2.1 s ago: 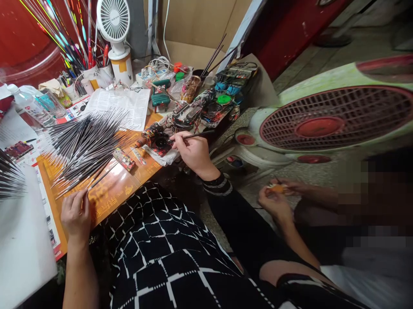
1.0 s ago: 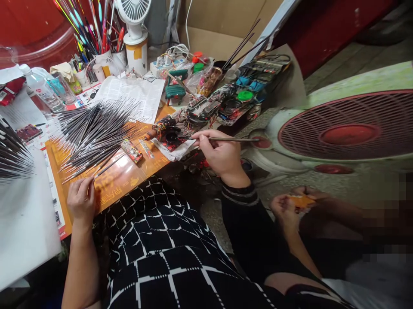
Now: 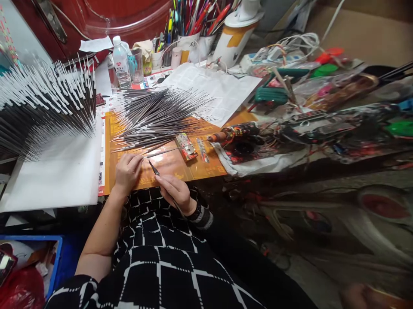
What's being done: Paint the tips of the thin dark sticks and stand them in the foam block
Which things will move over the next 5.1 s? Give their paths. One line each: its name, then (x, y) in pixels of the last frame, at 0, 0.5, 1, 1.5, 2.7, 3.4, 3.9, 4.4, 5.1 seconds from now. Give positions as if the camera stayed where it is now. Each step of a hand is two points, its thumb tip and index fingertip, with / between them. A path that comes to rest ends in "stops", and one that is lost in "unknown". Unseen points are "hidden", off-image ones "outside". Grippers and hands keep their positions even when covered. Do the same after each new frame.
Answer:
thin dark paintbrush: (165, 188) (164, 189) (164, 188) (165, 187) (196, 179) (196, 176) (200, 182) stops
thin dark stick with white tip: (159, 154) (159, 154) (158, 154) (158, 154) (160, 150) (161, 149) (159, 152) (84, 142) (47, 122)
left hand: (142, 160)/(144, 158) (142, 160)/(144, 159) (142, 160)/(144, 158) (142, 160)/(144, 158) (141, 157)/(143, 155) (142, 157)/(143, 155) (142, 158)/(143, 159) (54, 142)/(60, 136) (45, 108)/(44, 110)
right hand: (162, 186)/(157, 177) (159, 185)/(153, 176) (157, 185)/(154, 176) (161, 185)/(155, 176) (189, 172)/(187, 161) (189, 172)/(189, 159) (192, 175)/(190, 165) (192, 180)/(189, 172) (191, 180)/(187, 173)

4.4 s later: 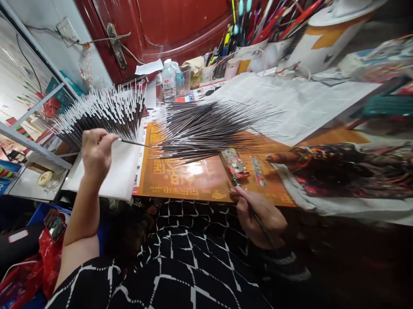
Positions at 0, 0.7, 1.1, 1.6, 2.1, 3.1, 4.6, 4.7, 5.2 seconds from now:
thin dark paintbrush: (248, 206) (246, 205) (249, 204) (254, 201) (271, 211) (265, 166) (245, 197) (245, 198) (247, 195)
thin dark stick with white tip: (132, 142) (107, 126) hidden hidden hidden hidden hidden hidden hidden
thin dark stick with white tip: hidden hidden hidden hidden (184, 152) (192, 158) (198, 160) stops
left hand: (113, 140)/(117, 137) (108, 116)/(107, 117) (118, 135)/(119, 131) (178, 157)/(178, 159) (165, 159)/(164, 159) (171, 161)/(173, 160) (178, 163)/(179, 163) stops
right hand: (238, 199)/(235, 189) (237, 199)/(233, 189) (239, 196)/(234, 185) (243, 194)/(241, 181) (255, 198)/(254, 185) (252, 168)/(263, 147) (235, 189)/(232, 177) (235, 189)/(230, 176) (238, 188)/(237, 174)

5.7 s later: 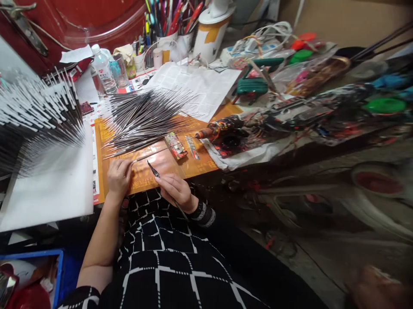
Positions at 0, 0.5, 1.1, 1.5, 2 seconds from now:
thin dark paintbrush: (166, 189) (156, 189) (155, 189) (157, 193) (201, 166)
thin dark stick with white tip: (148, 155) (149, 158) (148, 157) (149, 158) (137, 156)
left hand: (132, 164)/(134, 163) (132, 165)/(134, 165) (132, 166)/(134, 164) (130, 165)/(133, 165) (119, 168)/(120, 168)
right hand: (162, 186)/(158, 178) (151, 189)/(144, 181) (150, 189)/(143, 180) (153, 191)/(145, 184) (188, 160)/(181, 150)

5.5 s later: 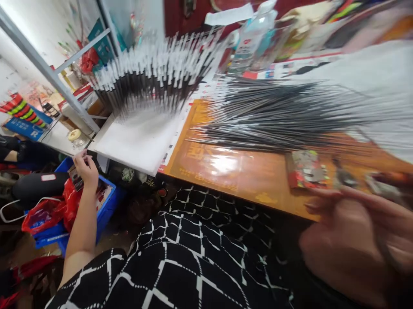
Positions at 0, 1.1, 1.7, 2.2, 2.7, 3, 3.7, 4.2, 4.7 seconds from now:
thin dark paintbrush: (368, 215) hidden hidden (379, 215) (370, 168) (367, 172) (319, 205) (305, 203) (313, 200)
thin dark stick with white tip: hidden hidden (226, 155) (249, 146) (252, 144) (259, 142) (261, 145) stops
left hand: (96, 156)/(94, 149) (228, 145)/(229, 148) (204, 152)/(205, 156) (216, 146)/(217, 145) (220, 144)/(223, 141) (225, 142)/(229, 140) (228, 144)/(232, 143) stops

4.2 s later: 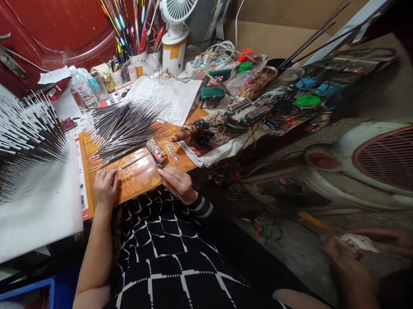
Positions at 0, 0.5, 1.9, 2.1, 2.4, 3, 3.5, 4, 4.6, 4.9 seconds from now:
thin dark paintbrush: (170, 183) (169, 181) (160, 156) (160, 156) (160, 156) (170, 167) (143, 202) stops
right hand: (163, 178)/(156, 172) (164, 178)/(159, 168) (161, 171)/(157, 162) (161, 172)/(157, 163) (160, 172)/(157, 160) (170, 178)/(160, 169) (141, 199)/(133, 193) stops

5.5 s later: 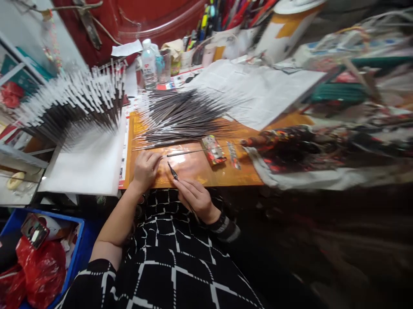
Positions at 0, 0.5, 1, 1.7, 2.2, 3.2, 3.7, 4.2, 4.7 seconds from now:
thin dark paintbrush: (184, 193) (187, 201) (186, 202) (191, 209) (189, 211) (190, 209) (183, 188) (213, 185) outside
thin dark stick with white tip: (181, 154) (77, 128) (70, 118) hidden hidden hidden hidden hidden hidden
left hand: (162, 158)/(163, 158) (63, 121)/(64, 117) (63, 104)/(70, 101) (6, 154)/(10, 149) (37, 227)/(16, 240) (40, 219)/(25, 231) unknown
right hand: (179, 191)/(175, 182) (179, 193)/(175, 187) (179, 193)/(174, 188) (180, 197)/(174, 191) (180, 196)/(174, 192) (180, 197)/(175, 191) (179, 190)/(175, 179) (204, 188)/(203, 176) outside

